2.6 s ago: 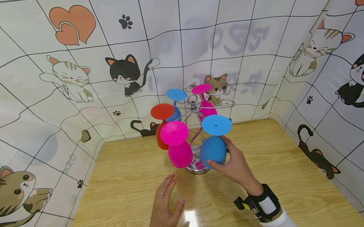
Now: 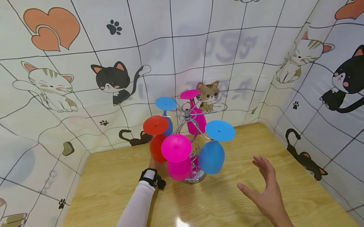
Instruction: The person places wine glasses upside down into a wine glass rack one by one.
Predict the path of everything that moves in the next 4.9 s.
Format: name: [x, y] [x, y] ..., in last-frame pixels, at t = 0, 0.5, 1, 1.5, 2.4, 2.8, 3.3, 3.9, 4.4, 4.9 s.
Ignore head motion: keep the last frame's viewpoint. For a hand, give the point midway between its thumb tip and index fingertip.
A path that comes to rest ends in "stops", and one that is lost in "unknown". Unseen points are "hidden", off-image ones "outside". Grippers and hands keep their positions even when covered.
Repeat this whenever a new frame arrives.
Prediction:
yellow plastic wine glass: hidden hidden hidden [142, 144] [151, 190] [197, 198] [215, 199] [220, 194] [234, 187] [264, 144]
right hand: [252, 171] [256, 173] [252, 174] [247, 176] [247, 191] [219, 207] [215, 205] [217, 203] [231, 192] [258, 149]

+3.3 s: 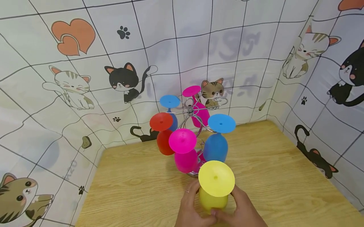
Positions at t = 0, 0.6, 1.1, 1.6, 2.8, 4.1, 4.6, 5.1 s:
yellow plastic wine glass: [215, 189] [220, 185] [234, 179] [264, 138] [228, 104] [210, 114] [217, 111] [223, 109]
left hand: [216, 195] [219, 193] [219, 192] [205, 197] [193, 201] [190, 201] stops
right hand: [214, 194] [217, 193] [231, 183] [258, 143] [231, 109] [214, 122] [220, 122] [226, 118]

